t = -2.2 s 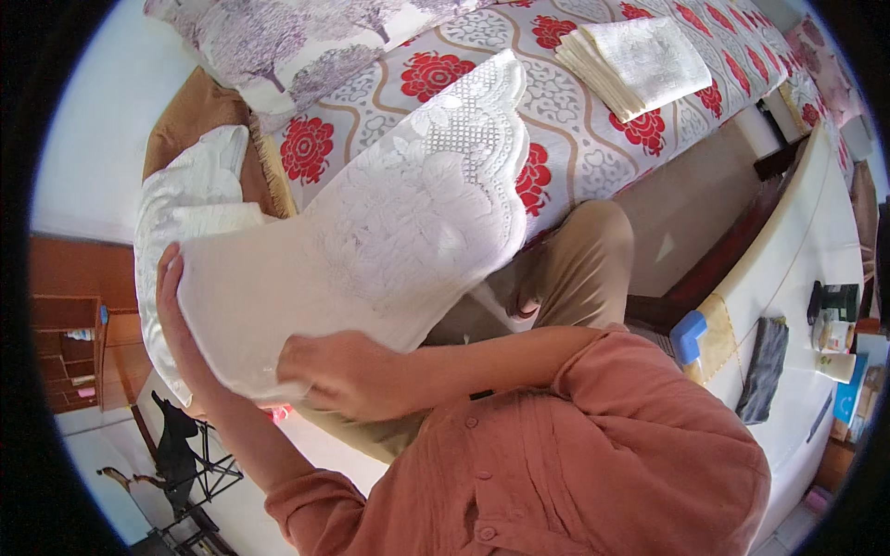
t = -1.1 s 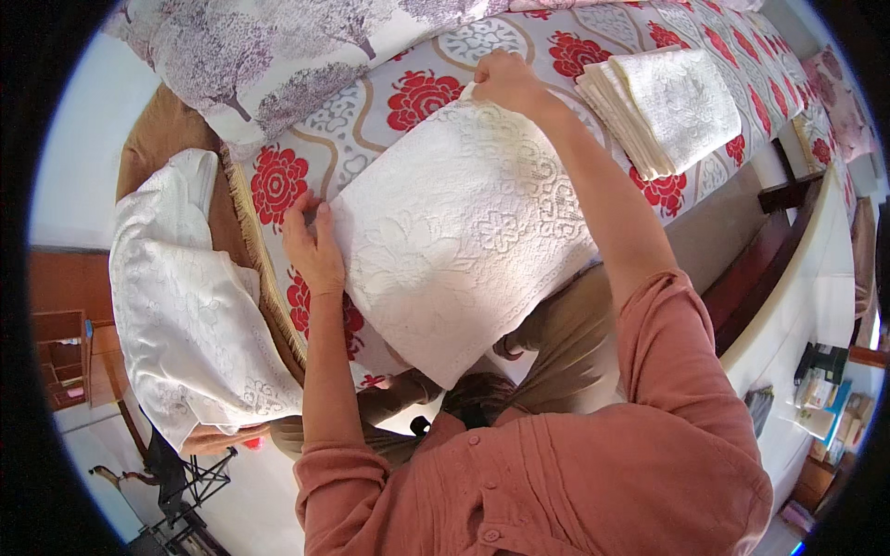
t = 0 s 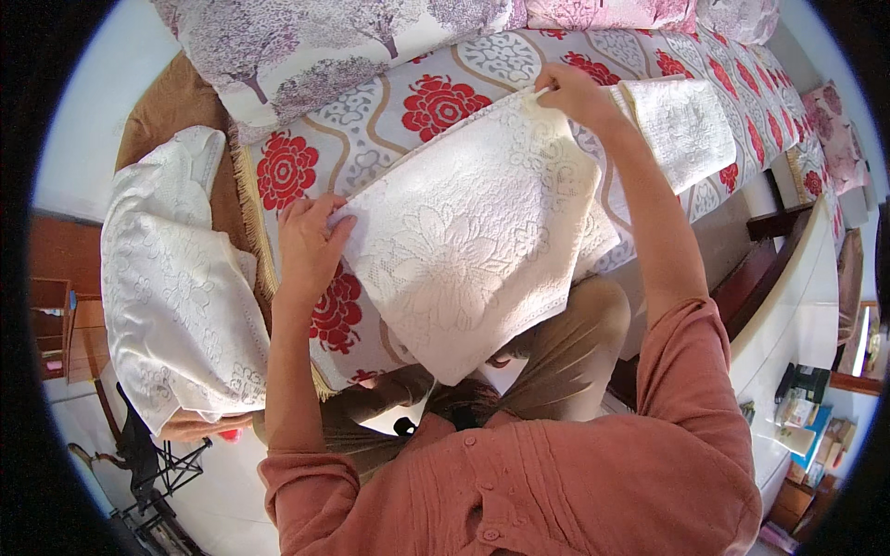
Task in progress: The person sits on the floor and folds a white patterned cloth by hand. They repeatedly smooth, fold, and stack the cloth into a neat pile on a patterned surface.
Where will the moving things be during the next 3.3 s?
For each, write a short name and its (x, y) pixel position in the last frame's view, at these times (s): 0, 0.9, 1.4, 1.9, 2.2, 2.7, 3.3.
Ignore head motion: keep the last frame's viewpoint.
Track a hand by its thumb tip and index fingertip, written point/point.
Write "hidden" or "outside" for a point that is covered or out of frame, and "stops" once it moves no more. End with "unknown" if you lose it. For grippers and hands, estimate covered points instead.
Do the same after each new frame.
white lace cloth: (466, 229) (375, 217) (370, 227) (390, 214) (387, 217) (382, 221) (394, 224)
left hand: (347, 218)/(338, 202) (306, 364)/(294, 335) (353, 276)/(336, 244) (362, 268)/(342, 234) (363, 267)/(342, 233) unknown
right hand: (544, 99)/(544, 87) (556, 213)/(546, 204) (411, 261)/(409, 234) (450, 97)/(455, 91) (456, 87)/(460, 80) (395, 189)/(392, 149) (546, 236)/(555, 227)

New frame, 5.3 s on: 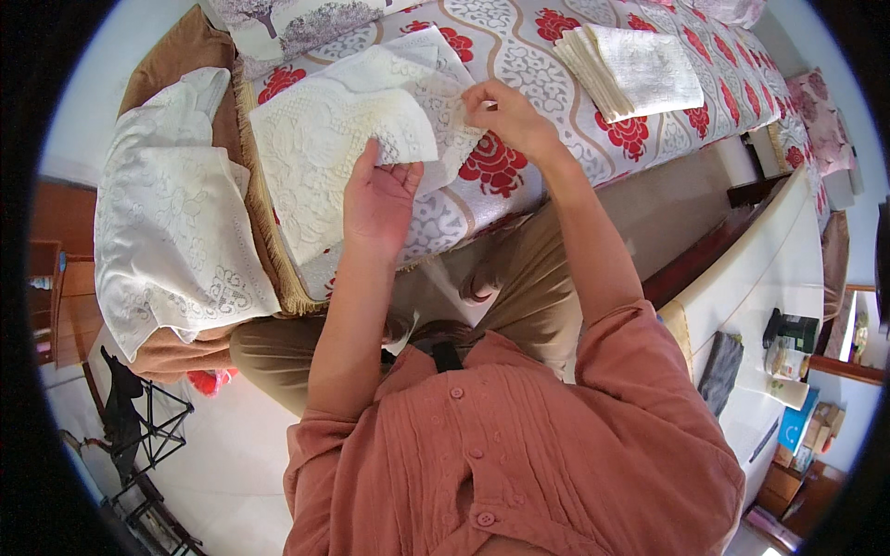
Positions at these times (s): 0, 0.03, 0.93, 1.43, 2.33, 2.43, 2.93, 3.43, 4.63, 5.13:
white lace cloth: (359, 132) (359, 133) (363, 131) (376, 130) (369, 130) (362, 130) (371, 135) stops
left hand: (370, 142)/(385, 132) (367, 143)/(382, 131) (366, 146)/(380, 137) (377, 156)/(389, 150) (393, 169)/(402, 168) (402, 160)/(415, 159) (372, 207)/(348, 195) (350, 242)/(329, 231) (392, 164)/(387, 132) (345, 128)/(335, 99)
right hand: (467, 119)/(470, 103) (467, 117)/(470, 100) (467, 111)/(471, 100) (479, 88)/(482, 83) (449, 78)/(447, 83) (449, 121)/(447, 127) (481, 107)/(477, 98) (501, 138)/(504, 130) (443, 160)/(436, 132) (444, 166)/(437, 132)

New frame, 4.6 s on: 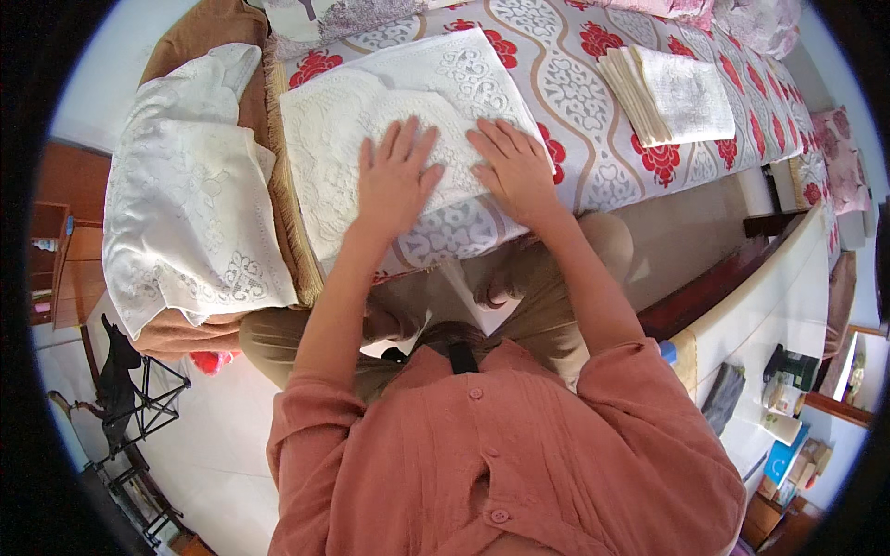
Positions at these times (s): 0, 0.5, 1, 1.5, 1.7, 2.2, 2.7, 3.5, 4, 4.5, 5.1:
white lace cloth: (414, 139) (412, 137) (409, 136) (415, 142) (430, 154) (438, 150) (427, 153) (479, 119) (484, 128) (477, 125) (485, 118)
left hand: (427, 165)/(424, 132) (379, 122)/(371, 92) (307, 197)/(285, 177) (338, 235)/(327, 204) (357, 263)/(342, 233) (421, 184)/(416, 146) (302, 151)/(280, 140) (418, 29)/(430, 19) (479, 48)/(480, 41) (440, 50)/(416, 40) (439, 157)/(422, 148)
right hand: (479, 167)/(475, 138) (479, 173)/(475, 138) (511, 150)/(512, 123) (556, 147)/(558, 130) (586, 147)/(592, 134) (509, 198)/(511, 171) (401, 288)/(383, 262) (544, 163)/(557, 149) (566, 163)/(573, 158) (551, 162)/(563, 152) (552, 151)/(554, 144)

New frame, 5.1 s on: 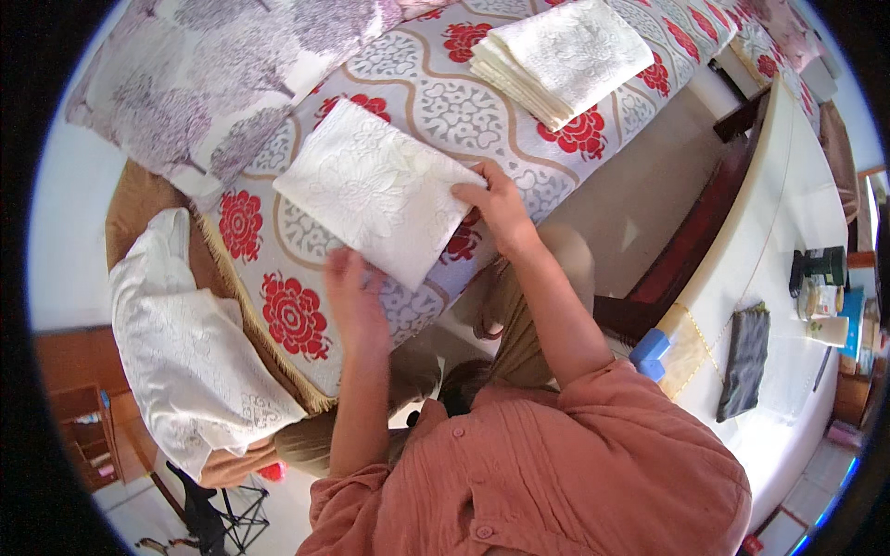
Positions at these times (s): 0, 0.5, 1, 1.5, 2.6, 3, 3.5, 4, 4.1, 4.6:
white lace cloth: (381, 190) (335, 264) (342, 269) (340, 270) (337, 265) (442, 69) (557, 56) (551, 53) stops
left hand: (355, 251)/(345, 243) (301, 334)/(299, 310) (361, 351)/(367, 338) (377, 360)/(383, 359) (333, 349)/(333, 326) (351, 134)/(349, 118) (546, 78)/(530, 76) (535, 73)/(538, 41) (518, 74)/(519, 51) (549, 89)/(539, 56)
right hand: (457, 188)/(460, 176) (401, 333)/(394, 323) (392, 161)/(394, 160) (384, 164)/(391, 156) (357, 177)/(366, 146) outside (626, 52)/(629, 48) (606, 36)/(634, 36) (593, 30)/(625, 29) (548, 44)/(562, 22)

